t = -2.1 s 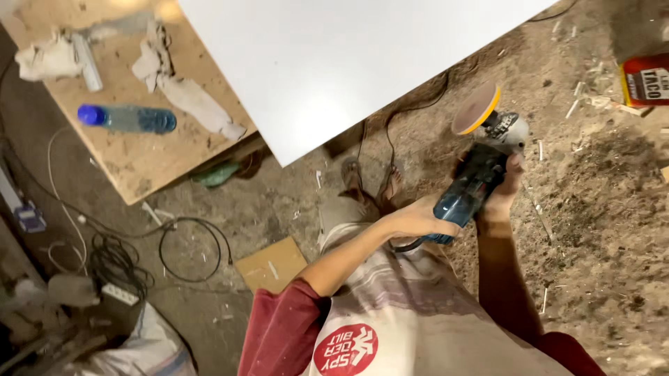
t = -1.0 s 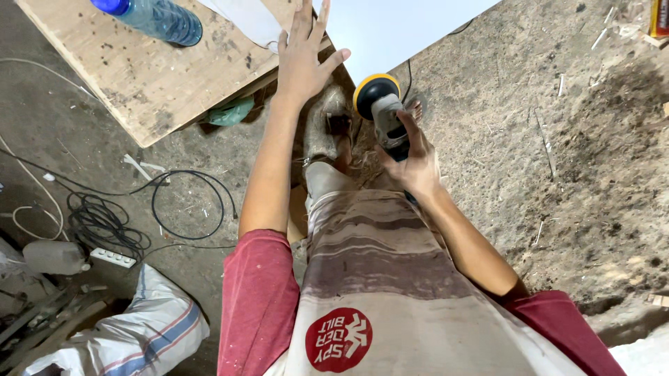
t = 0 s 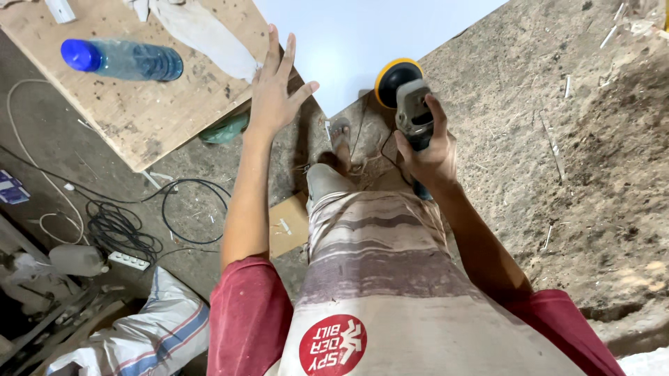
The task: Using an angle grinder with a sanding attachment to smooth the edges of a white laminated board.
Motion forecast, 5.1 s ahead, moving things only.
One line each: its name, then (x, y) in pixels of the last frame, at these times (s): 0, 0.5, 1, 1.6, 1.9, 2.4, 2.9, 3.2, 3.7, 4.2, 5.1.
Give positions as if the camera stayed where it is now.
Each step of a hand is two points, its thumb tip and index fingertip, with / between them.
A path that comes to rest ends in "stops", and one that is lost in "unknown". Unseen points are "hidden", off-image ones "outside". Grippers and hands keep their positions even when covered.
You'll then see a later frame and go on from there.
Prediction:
angle grinder with yellow sanding pad: (415, 123) (532, 47) outside outside (620, 48) (383, 156) (367, 156) (378, 153) (372, 153) (433, 105) outside
white laminated board: (361, 38) outside outside outside outside (367, 49) (361, 58) (357, 64) (358, 58) (357, 32) outside
left hand: (319, 81)/(292, 34) (315, 91)/(286, 36) (309, 90)/(277, 33) (315, 88)/(273, 30) (329, 83)/(278, 36) (297, 73)/(305, 79) (307, 65)/(314, 76) (307, 66)/(312, 79) (306, 66)/(319, 76) (295, 70)/(296, 69) (275, 81)/(264, 84)
right hand: (400, 133)/(429, 96) (503, 54)/(558, 3) outside outside (593, 57)/(657, 6) (373, 179)/(390, 137) (354, 174)/(378, 135) (367, 167)/(393, 133) (360, 166)/(393, 132) (417, 117)/(451, 78) outside

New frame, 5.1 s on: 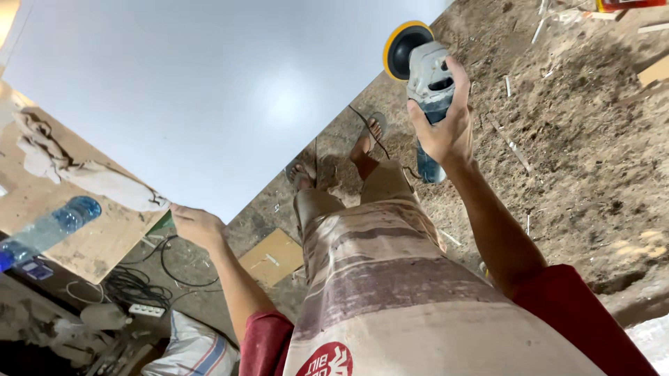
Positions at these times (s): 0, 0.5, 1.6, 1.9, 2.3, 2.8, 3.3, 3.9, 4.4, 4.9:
angle grinder with yellow sanding pad: (430, 92) (535, 15) (526, 61) (522, 38) (521, 32) (535, 17) (535, 20) (534, 20) (539, 24) (609, 44)
white laminated board: (209, 78) (211, 45) outside outside outside outside outside outside outside outside
left hand: (175, 207)/(174, 202) (168, 208)/(173, 209) (458, 5)/outside outside outside outside outside outside outside outside
right hand: (413, 101)/(453, 59) (516, 18)/outside (546, 50)/(549, 34) (543, 21)/(525, 17) (530, 20)/outside (540, 11)/outside (544, 6)/outside (539, 8)/outside (543, 11)/outside (632, 25)/outside

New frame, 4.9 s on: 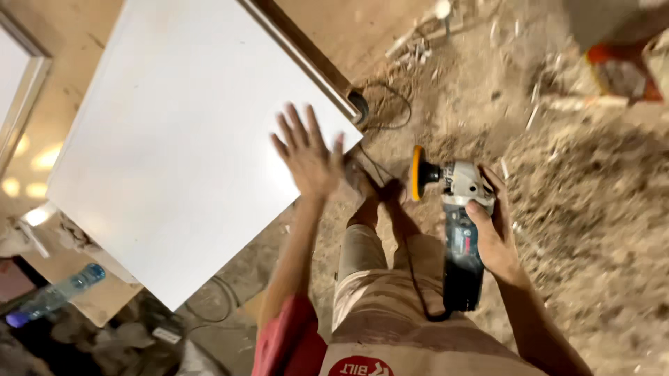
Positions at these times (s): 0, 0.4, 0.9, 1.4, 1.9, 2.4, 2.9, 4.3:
angle grinder with yellow sanding pad: (462, 219) (484, 224) (557, 301) (538, 268) (425, 320) (345, 329) (288, 346) (262, 326)
white laminated board: (193, 141) (193, 170) (172, 243) (174, 228) (166, 179) (218, 194) (263, 228) (241, 267)
left hand: (346, 139)/(312, 109) (262, 221)/(278, 204) (241, 278)/(241, 290) (166, 296)/(169, 294) (129, 234)/(131, 236) (212, 290)/(221, 280) (225, 274)/(238, 277) (218, 283)/(226, 283)
right hand: (473, 210)/(482, 165) (492, 207)/(509, 158) (596, 344)/(574, 201) (577, 268)/(598, 205) (443, 314)/(428, 297) (336, 330)/(354, 285) (281, 350)/(281, 322) (265, 330)/(257, 325)

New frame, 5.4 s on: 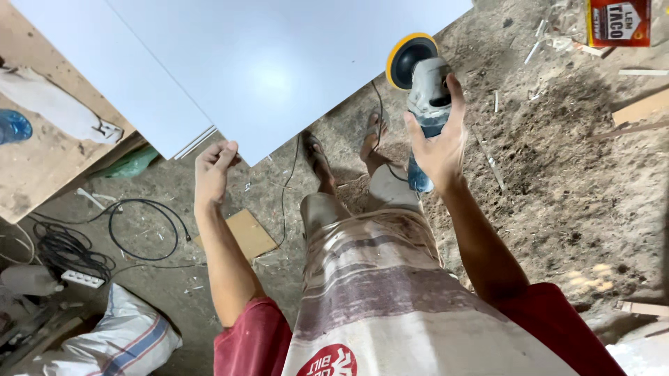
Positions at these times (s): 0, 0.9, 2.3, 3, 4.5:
angle grinder with yellow sanding pad: (428, 104) (350, 186) (455, 91) (454, 139) (318, 177)
white laminated board: (282, 54) (287, 86) (267, 55) (257, 42) (275, 87)
right hand: (408, 111)/(453, 73) (337, 203)/(365, 164) (432, 99)/(485, 57) (444, 144)/(487, 107) (300, 195)/(327, 161)

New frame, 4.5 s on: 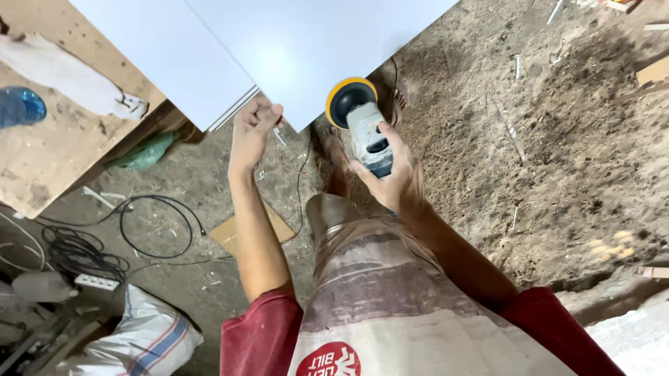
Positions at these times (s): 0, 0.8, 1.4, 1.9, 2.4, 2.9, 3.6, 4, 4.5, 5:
angle grinder with yellow sanding pad: (368, 140) (628, 9) (539, 63) (542, 29) (537, 30) (544, 26) (536, 36) (537, 34) (525, 104) (420, 193)
white laminated board: (314, 44) outside outside outside outside outside outside outside outside (258, 6)
left hand: (280, 105)/(281, 106) (276, 114)/(266, 116) outside outside outside outside outside outside (427, 39)/outside (296, 151)/(304, 103)
right hand: (349, 162)/(378, 122) (606, 8)/outside (570, 47)/(564, 28) (559, 19)/(547, 4) (553, 24)/(544, 8) (553, 24)/(551, 4) (551, 24)/(538, 11) (550, 25)/(540, 8) (548, 85)/(543, 69) (439, 184)/(452, 167)

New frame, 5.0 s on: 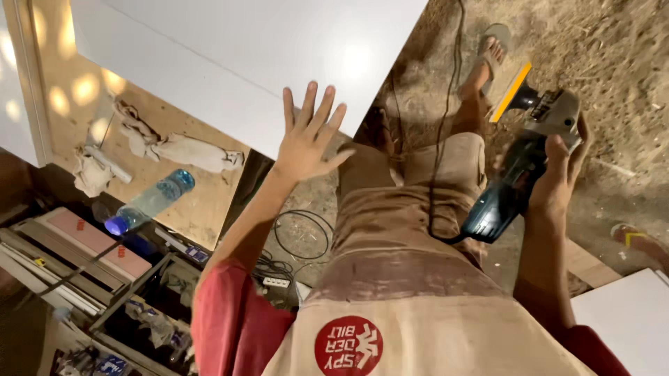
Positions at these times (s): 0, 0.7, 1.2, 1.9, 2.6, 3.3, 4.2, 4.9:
angle grinder with yellow sanding pad: (525, 157) (539, 231) outside (429, 152) (419, 158) (584, 113) outside outside
white laminated board: (277, 40) (270, 52) (340, 53) (363, 96) (358, 94) outside (311, 28) (314, 52)
left hand: (361, 154)/(348, 108) (366, 137)/(386, 143) (361, 129)/(351, 135) (337, 126)/(351, 142) (338, 130)/(353, 140) (420, 82)/(431, 74) (396, 193)/(413, 182) (239, 133)/(213, 151)
right hand: (548, 139)/(570, 107) (577, 235)/(616, 213) outside (427, 174)/(441, 138) (421, 179)/(431, 149) (562, 125)/(631, 52) unknown

